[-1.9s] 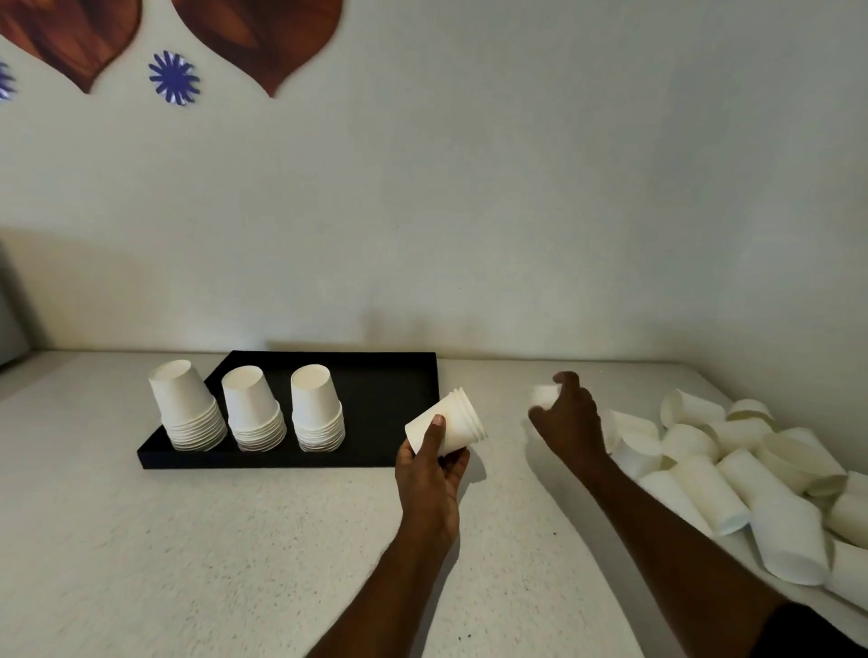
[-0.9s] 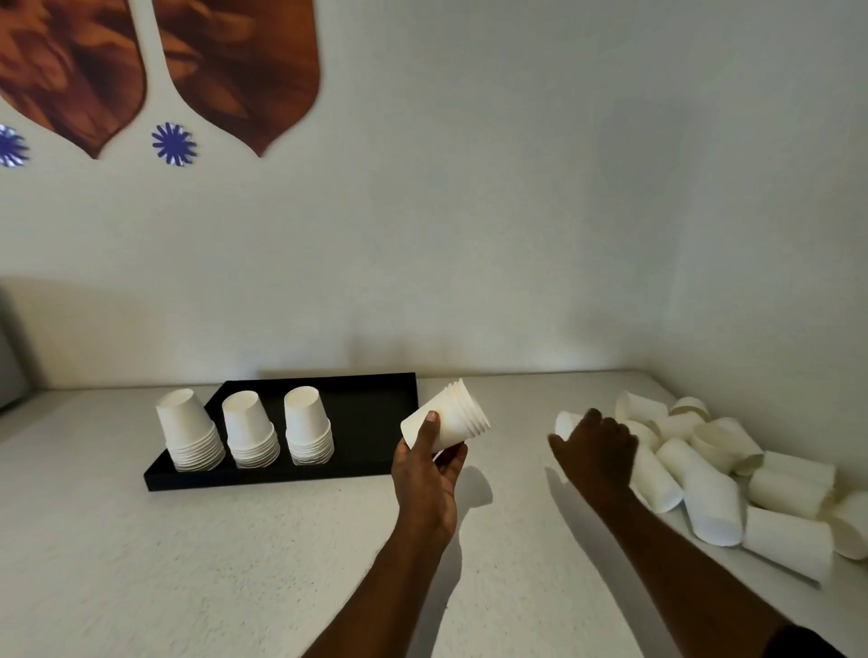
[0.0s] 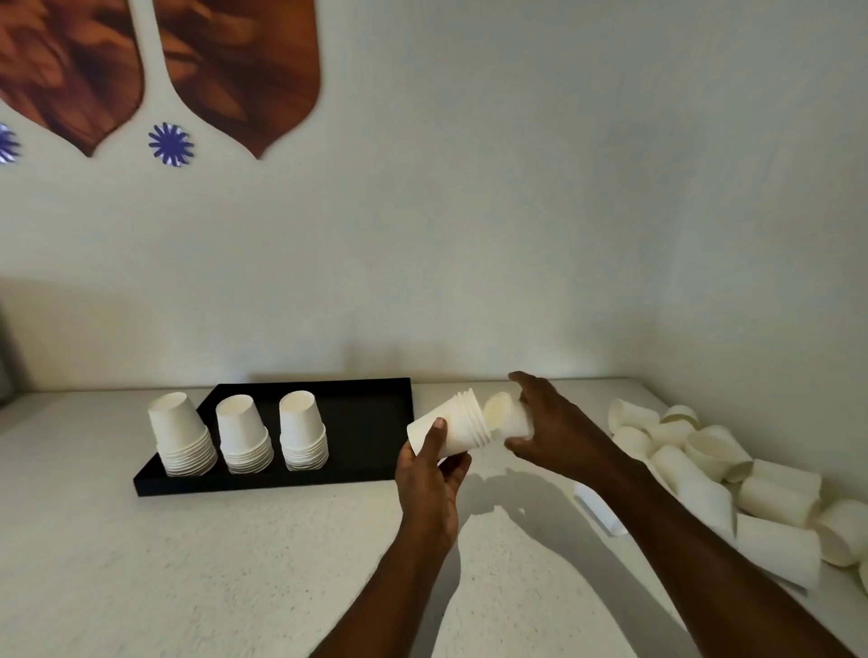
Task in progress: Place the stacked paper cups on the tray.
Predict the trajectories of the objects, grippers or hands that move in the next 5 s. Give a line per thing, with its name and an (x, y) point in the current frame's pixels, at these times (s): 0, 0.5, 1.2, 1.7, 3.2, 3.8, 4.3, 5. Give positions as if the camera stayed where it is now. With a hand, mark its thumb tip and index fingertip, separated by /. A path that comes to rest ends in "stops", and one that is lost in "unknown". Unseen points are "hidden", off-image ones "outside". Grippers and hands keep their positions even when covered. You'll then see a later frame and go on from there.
stack of white paper cups: (449, 426) (443, 429) (457, 430) (457, 426) (457, 429) (467, 426) (472, 428) (490, 438)
white paper cup: (599, 507) (599, 507) (547, 451) (503, 405) hidden hidden hidden hidden
white paper cup: (645, 484) (645, 484) (645, 484) (645, 484) (645, 484) (630, 465) (617, 448) (572, 416)
left hand: (443, 429)/(427, 425) (441, 429)/(429, 428) (447, 430)/(440, 429) (454, 428)/(441, 424) (447, 433)/(431, 430) (455, 432)/(442, 428) (459, 434)/(446, 428) (482, 443)/(461, 435)
right hand: (504, 442)/(508, 375) (470, 430)/(448, 367) (570, 471)/(590, 443) (498, 408)/(509, 394) (500, 436)/(493, 447) (615, 479)/(632, 441) (596, 457)/(638, 429) (561, 426)/(596, 401)

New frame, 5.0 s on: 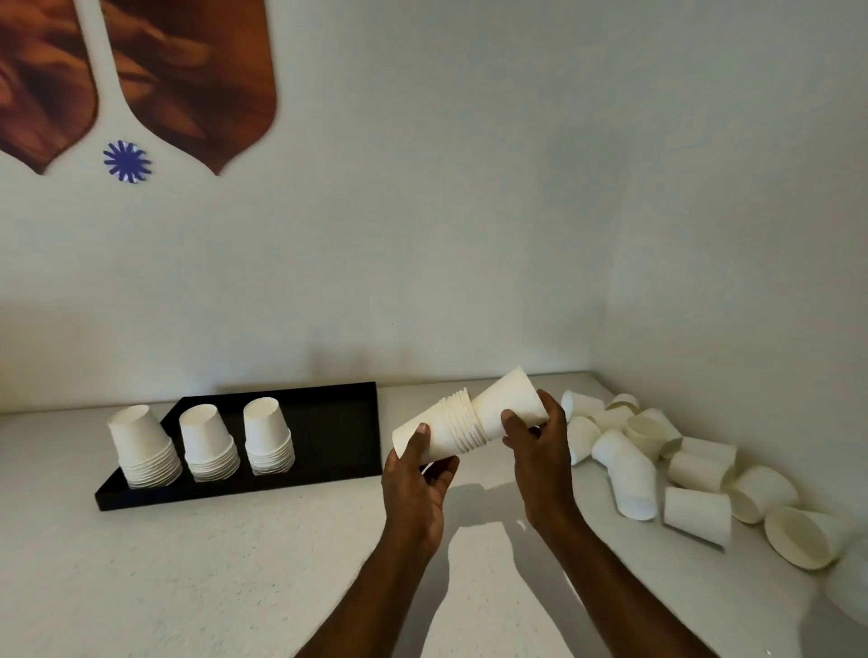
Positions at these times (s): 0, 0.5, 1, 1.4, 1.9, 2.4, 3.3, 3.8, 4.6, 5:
stack of white paper cups: (439, 429) (561, 453) (740, 541) (733, 524) (695, 484) (752, 488) (705, 469) (701, 461) (633, 443) (482, 441)
white paper cup: (633, 484) (633, 484) (633, 484) (658, 500) (673, 451) hidden hidden hidden hidden hidden
white paper cup: (697, 516) (697, 516) (697, 516) (697, 516) (704, 514) (710, 512) (673, 414) hidden hidden hidden
white paper cup: (613, 449) (613, 449) (613, 449) (613, 449) (613, 449) (613, 449) (613, 449) (600, 488) hidden hidden
left hand: (431, 433)/(414, 427) (527, 453)/(548, 450) (646, 465)/(632, 453) (654, 470)/(638, 446) (664, 438)/(666, 447) (706, 497)/(692, 459) (694, 428)/(666, 402) (586, 446)/(545, 434) (607, 406)/(617, 392) (466, 416)/(456, 388)
right hand: (501, 413)/(533, 389) (520, 490)/(579, 429) (728, 571)/(784, 555) (733, 568)/(793, 533) (702, 553)/(741, 507) (731, 537)/(801, 504) (701, 522)/(748, 484) (701, 527)/(752, 488) (625, 482)/(667, 442) (470, 473)/(479, 434)

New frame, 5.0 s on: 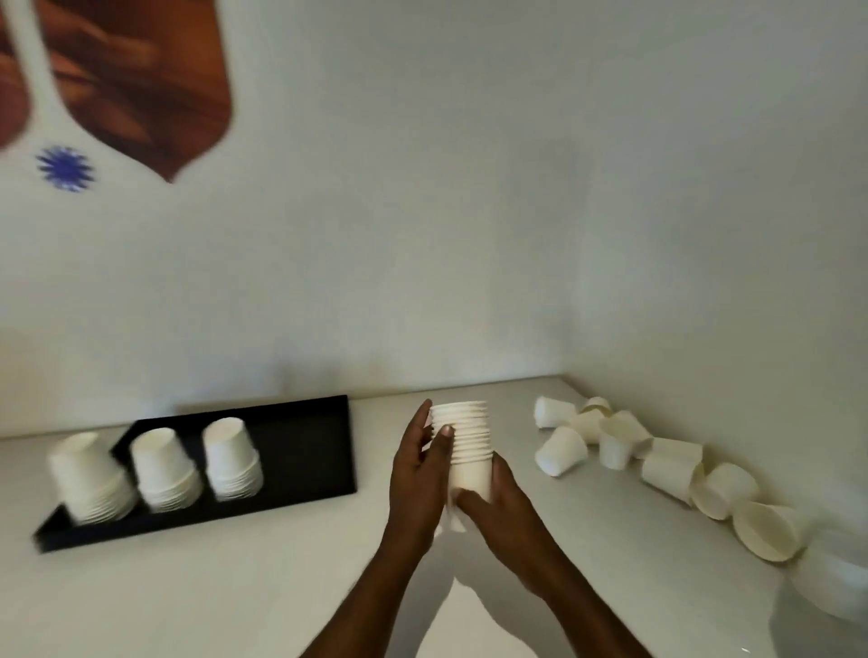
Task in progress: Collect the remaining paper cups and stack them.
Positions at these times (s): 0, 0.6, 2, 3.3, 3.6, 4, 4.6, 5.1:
stack of white paper cups: (464, 454) (295, 466) (300, 443) stops
white paper cup: (562, 450) (562, 450) (562, 450) (562, 450) (534, 440) (534, 453) (469, 454) (467, 457)
white paper cup: (618, 442) (618, 442) (618, 442) (618, 442) (618, 442) (618, 442) (618, 442) (623, 421)
left hand: (447, 430)/(435, 401) (255, 461)/(266, 446) (351, 498)/(346, 477) (551, 497)/(530, 472) (548, 495)/(526, 470) (559, 486)/(537, 472) (486, 452)/(481, 457) (483, 454)/(469, 458)
right hand: (453, 488)/(461, 447) (282, 490)/(293, 430) (362, 483)/(374, 475) (528, 444)/(559, 423) (532, 435)/(546, 415) (557, 446)/(551, 429) (568, 430)/(578, 411) (606, 434)/(612, 433)

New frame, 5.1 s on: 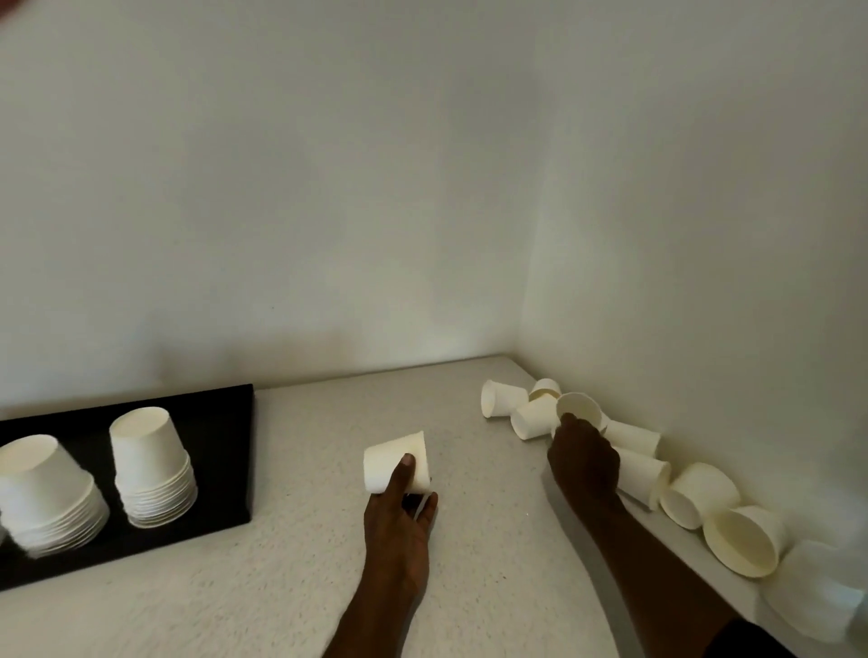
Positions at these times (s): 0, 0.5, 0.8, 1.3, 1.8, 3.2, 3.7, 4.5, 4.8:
white paper cup: (396, 464) (392, 461) (399, 455) (391, 469) (388, 470) (363, 451) (350, 453) (363, 450) (372, 442)
white paper cup: (579, 412) (447, 444) (432, 440) hidden hidden hidden hidden hidden hidden
white paper cup: (534, 418) (534, 418) (534, 418) (530, 421) (516, 409) hidden hidden hidden hidden
white paper cup: (503, 399) (503, 399) (503, 399) (503, 399) (503, 399) (500, 405) (413, 409) hidden hidden
left hand: (413, 468)/(398, 467) (410, 464)/(394, 454) (419, 464)/(410, 451) (408, 479)/(400, 463) (405, 479)/(394, 464) (380, 459)/(370, 450) (369, 458)/(352, 452) (380, 459)/(368, 448) (386, 450)/(375, 438)
right hand: (560, 429)/(566, 427) (467, 444)/(461, 440) (434, 450)/(423, 447) (538, 400)/(572, 407) (539, 398)/(541, 407) (520, 422)/(515, 413) (441, 418)/(431, 424) (521, 383)/(520, 409) (527, 379)/(539, 403)

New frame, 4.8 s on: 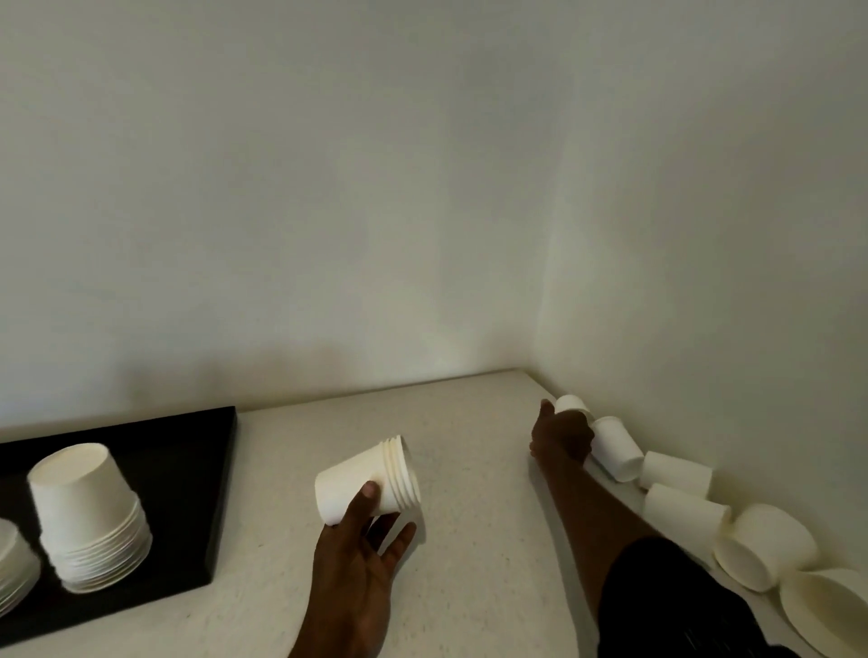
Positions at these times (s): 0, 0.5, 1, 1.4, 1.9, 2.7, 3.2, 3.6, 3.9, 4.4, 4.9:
white paper cup: (359, 484) (353, 488) (321, 472) (342, 493) (374, 450) (417, 491) (490, 563) (551, 593) (705, 602) outside (788, 645)
white paper cup: (571, 407) (484, 388) (387, 476) hidden hidden hidden hidden hidden hidden hidden hidden
white paper cup: (616, 448) (616, 448) (616, 448) (616, 448) (589, 453) (532, 465) hidden hidden hidden hidden hidden
white paper cup: (685, 520) (685, 520) (685, 520) (685, 520) (685, 520) (685, 520) (685, 520) (685, 520) (685, 520) (634, 578) (744, 619)
left hand: (375, 496)/(365, 478) (373, 495)/(359, 481) (349, 490)/(347, 466) (370, 516)/(360, 481) (397, 461)/(385, 440) (444, 503)/(422, 472) (506, 591)/(519, 557) (503, 589)/(536, 617) (550, 603)/(501, 549) (577, 532)/(583, 528) (706, 577)/(718, 564)
right hand: (546, 400)/(561, 428) (512, 396)/(502, 417) (392, 519)/(377, 531) (526, 499)/(532, 494) (601, 431)/(606, 408) (524, 477)/(544, 450) (479, 626)/(528, 542) (531, 625)/(564, 560) (637, 630)/(739, 573) outside outside/(834, 650)

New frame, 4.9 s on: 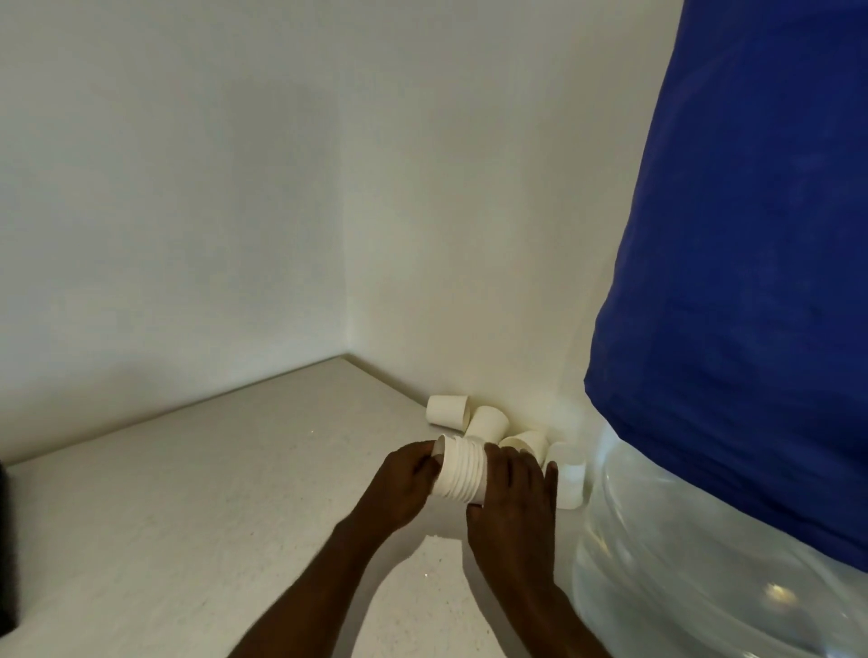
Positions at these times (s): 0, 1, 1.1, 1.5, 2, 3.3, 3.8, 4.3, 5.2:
white paper cup: (477, 473) (491, 495) (490, 495) (488, 499) (491, 503) (478, 510) (501, 517) (500, 506) (493, 510)
white paper cup: (448, 411) (445, 409) (435, 404) (436, 445) hidden hidden hidden hidden hidden
white paper cup: (486, 425) (486, 425) (486, 425) (486, 425) (486, 425) (444, 446) hidden hidden hidden
white paper cup: (526, 445) (526, 445) (526, 445) (526, 445) (526, 445) (526, 445) (526, 445) (521, 448) (464, 465)
left hand: (438, 453)/(448, 445) (450, 423)/(441, 384) (443, 417)/(423, 384) (443, 442)/(416, 424) (464, 469)/(467, 466) (458, 453)/(441, 431) (461, 436)/(461, 438) (496, 433)/(495, 435) (451, 431)/(465, 449)
right hand: (470, 520)/(494, 466) (477, 547)/(506, 485) (473, 548)/(505, 487) (472, 547)/(503, 492) (467, 554)/(510, 489) (451, 566)/(494, 510) (476, 529)/(522, 490) (480, 516)/(522, 477) (465, 543)/(510, 492)

